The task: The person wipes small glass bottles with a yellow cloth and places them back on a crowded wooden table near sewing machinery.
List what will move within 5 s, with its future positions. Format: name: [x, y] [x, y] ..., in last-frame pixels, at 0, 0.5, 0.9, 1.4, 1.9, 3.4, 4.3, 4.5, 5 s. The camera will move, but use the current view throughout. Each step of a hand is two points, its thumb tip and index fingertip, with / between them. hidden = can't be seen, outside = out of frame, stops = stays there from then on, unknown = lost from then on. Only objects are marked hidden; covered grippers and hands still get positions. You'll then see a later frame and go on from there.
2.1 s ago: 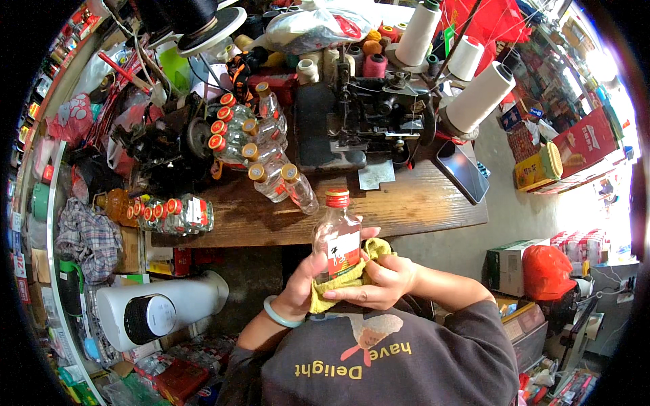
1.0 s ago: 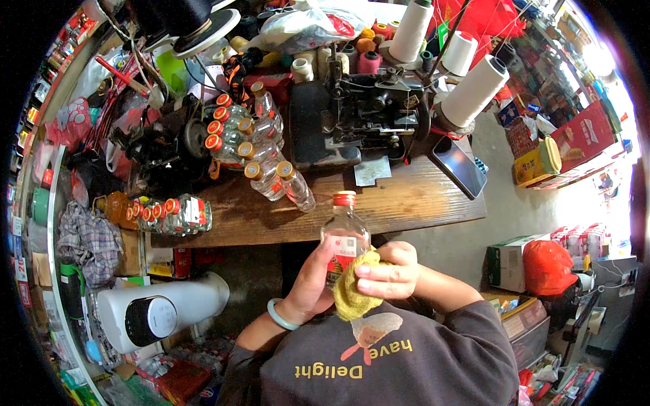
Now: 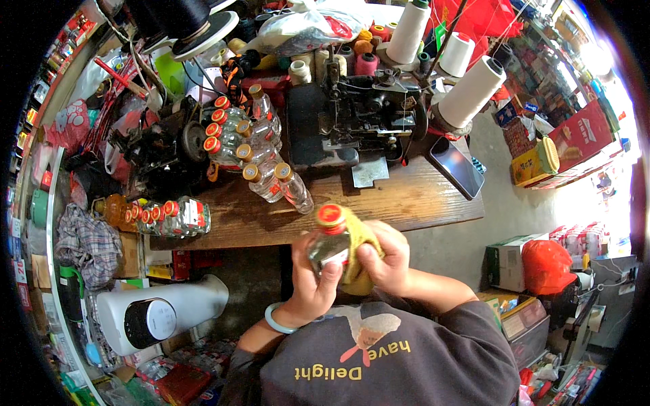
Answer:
yellow cloth: [360, 249] [348, 266] [364, 285] [363, 238] [372, 233] [368, 241] [362, 242] [351, 248] [347, 272]
red-capped flat glass bottle: [331, 249] [324, 234] [335, 249] [354, 253] [354, 251] [336, 248] [320, 237] [317, 234] [309, 248]
left hand: [335, 264]/[322, 231] [297, 233]/[328, 223] [314, 245]/[340, 232] [361, 269]/[345, 239] [357, 268]/[345, 238] [329, 249]/[333, 232] [333, 251]/[306, 214] [330, 247]/[310, 214] [274, 248]/[318, 213]
right hand: [357, 249]/[354, 230] [333, 283]/[356, 260] [356, 279]/[366, 269] [362, 254]/[366, 229] [368, 242]/[370, 219] [361, 241]/[362, 233] [352, 253]/[356, 240] [342, 265]/[342, 240] [340, 293]/[324, 293]

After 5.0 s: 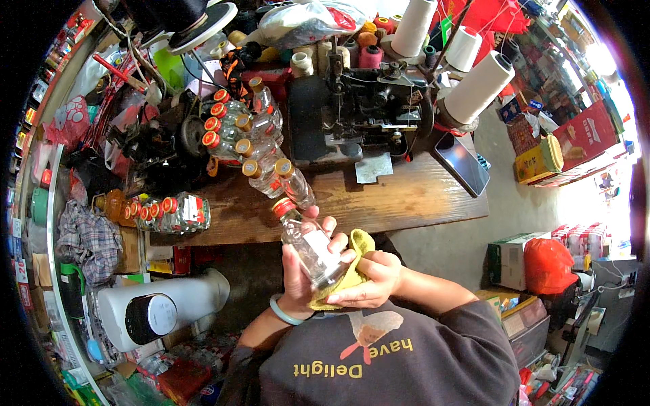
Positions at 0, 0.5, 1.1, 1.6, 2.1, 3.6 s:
yellow cloth: [348, 271] [354, 269] [367, 253] [380, 225] stops
red-capped flat glass bottle: [310, 248] [311, 251] [267, 257] [219, 210] [215, 208] [201, 200]
left hand: [274, 247]/[319, 211] [278, 234]/[319, 216] [255, 271]/[256, 221] [227, 207]/[201, 207] [237, 206]/[199, 214] [237, 162]/[201, 148]
right hand: [341, 292]/[325, 293] [359, 274]/[348, 271] [373, 251]/[370, 240] [397, 205]/[388, 190] stops

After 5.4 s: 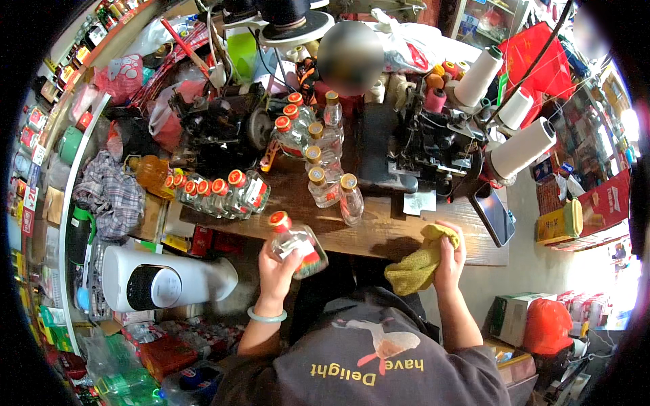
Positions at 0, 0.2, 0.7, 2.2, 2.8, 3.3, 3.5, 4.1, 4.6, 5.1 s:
yellow cloth: [418, 262] [423, 253] [378, 265] [402, 289] [391, 275] [385, 261] [405, 287] [382, 264] [384, 263] [400, 283]
red-capped flat glass bottle: [299, 249] [346, 281] [371, 283] [376, 287] [372, 284] [369, 279] [375, 300] [371, 279] [367, 275] [376, 280]
left hand: [298, 247]/[298, 231] [347, 286]/[357, 266] [377, 295]/[374, 271] [387, 290]/[391, 269] [386, 293]/[378, 267] [379, 287]/[371, 261] [385, 301]/[395, 282] [380, 288]/[375, 263] [380, 285]/[370, 260] [388, 281]/[384, 260]
right hand: [441, 236]/[437, 223] [449, 252]/[455, 219] [391, 263]/[395, 261] [404, 248]/[386, 247] [395, 264]/[394, 261] [395, 253]/[401, 256] [407, 260]/[394, 269] [390, 257]/[397, 256] [385, 267]/[387, 252] [410, 248]/[387, 245]

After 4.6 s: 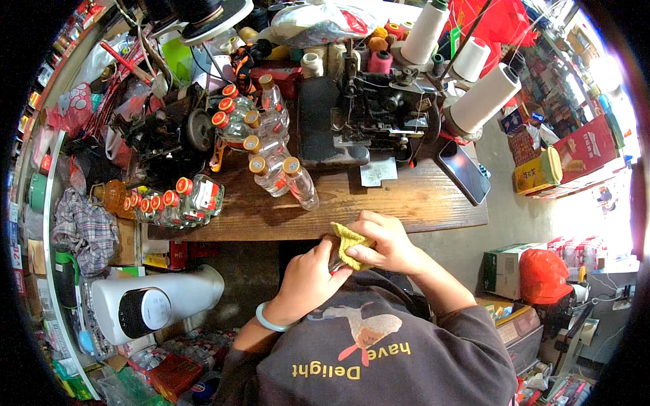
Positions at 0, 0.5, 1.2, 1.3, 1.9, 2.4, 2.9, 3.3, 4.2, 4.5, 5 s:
yellow cloth: [350, 245] [371, 263] [370, 271] [368, 267] [364, 242] [345, 274] [347, 270] [355, 257] [364, 268] [363, 268] [369, 261]
red-capped flat glass bottle: [338, 259] [348, 263] [346, 257] [344, 252] [338, 249] [325, 242] [330, 246] [341, 254] [333, 251] [326, 247] [334, 243]
left hand: [352, 267]/[337, 243] [358, 264]/[350, 241] [338, 250]/[340, 234] [335, 244]/[339, 228] [318, 238]/[336, 226] [310, 230]/[330, 228] [306, 232]/[337, 233] [326, 236]/[336, 215] [297, 235]/[345, 219] [321, 247]/[329, 215] [321, 239]/[336, 227]
right hand: [351, 249]/[351, 233] [374, 225]/[349, 225] [365, 227]/[349, 232] [362, 229]/[351, 227] [355, 251]/[354, 232] [345, 293]/[335, 278] [345, 302]/[333, 271] [351, 285]/[345, 242] [346, 289]/[349, 286] [358, 280]/[343, 285] [362, 275]/[347, 291]

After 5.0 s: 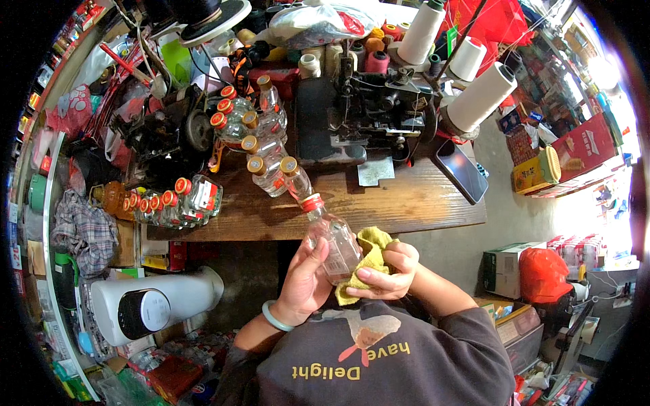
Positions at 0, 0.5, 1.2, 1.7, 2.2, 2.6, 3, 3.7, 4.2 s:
yellow cloth: [368, 260] [351, 279] [348, 247] [333, 281] [339, 242] [361, 237] [350, 243] [347, 243] [338, 236]
red-capped flat glass bottle: [332, 242] [346, 263] [343, 273] [334, 247] [338, 262] [340, 253] [342, 258] [337, 258] [299, 222]
left hand: [319, 238]/[335, 226] [327, 239]/[358, 242] [330, 241]/[348, 229] [300, 227]/[346, 219] [342, 258]/[345, 223] [335, 246]/[338, 223] [329, 246]/[341, 228] [325, 245]/[335, 224] [284, 234]/[274, 205]
right hand: [361, 274]/[345, 290] [356, 276]/[344, 276] [356, 255]/[343, 237] [346, 290]/[324, 291] [356, 255]/[341, 238] [364, 252]/[356, 231] [359, 257]/[344, 235] [359, 259]/[344, 226] [329, 263]/[329, 235]

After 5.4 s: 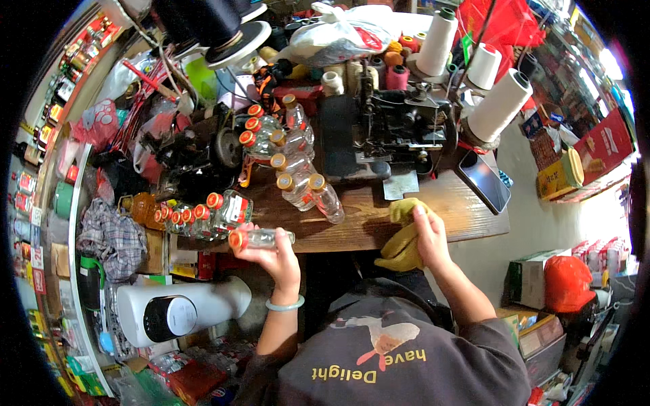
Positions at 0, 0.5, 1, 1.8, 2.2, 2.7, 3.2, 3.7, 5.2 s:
yellow cloth: [402, 242] [403, 240] [402, 239] [401, 239] [401, 240] [401, 241] [406, 240] [386, 284] [388, 252]
red-capped flat glass bottle: [261, 239] [267, 222] [249, 211] [242, 207] stops
red-capped flat glass bottle: [260, 148] [260, 148] [260, 148] [260, 148] [260, 148] [255, 154] [242, 187] [367, 244] [375, 254]
left hand: [278, 229]/[238, 229] [280, 225]/[245, 219] [263, 215]/[235, 214] [257, 206]/[225, 211] [257, 144]/[237, 133] [256, 146]/[241, 146] [220, 182]/[200, 176] [361, 253]/[347, 214] [334, 240]/[379, 217]
right hand: [414, 209]/[395, 213] [419, 208]/[403, 207] [418, 209]/[402, 208] [416, 210]/[399, 209] [416, 211]/[401, 210] [414, 215]/[398, 215] [421, 216]/[405, 206] [392, 258]/[380, 230] [390, 268]/[388, 251]

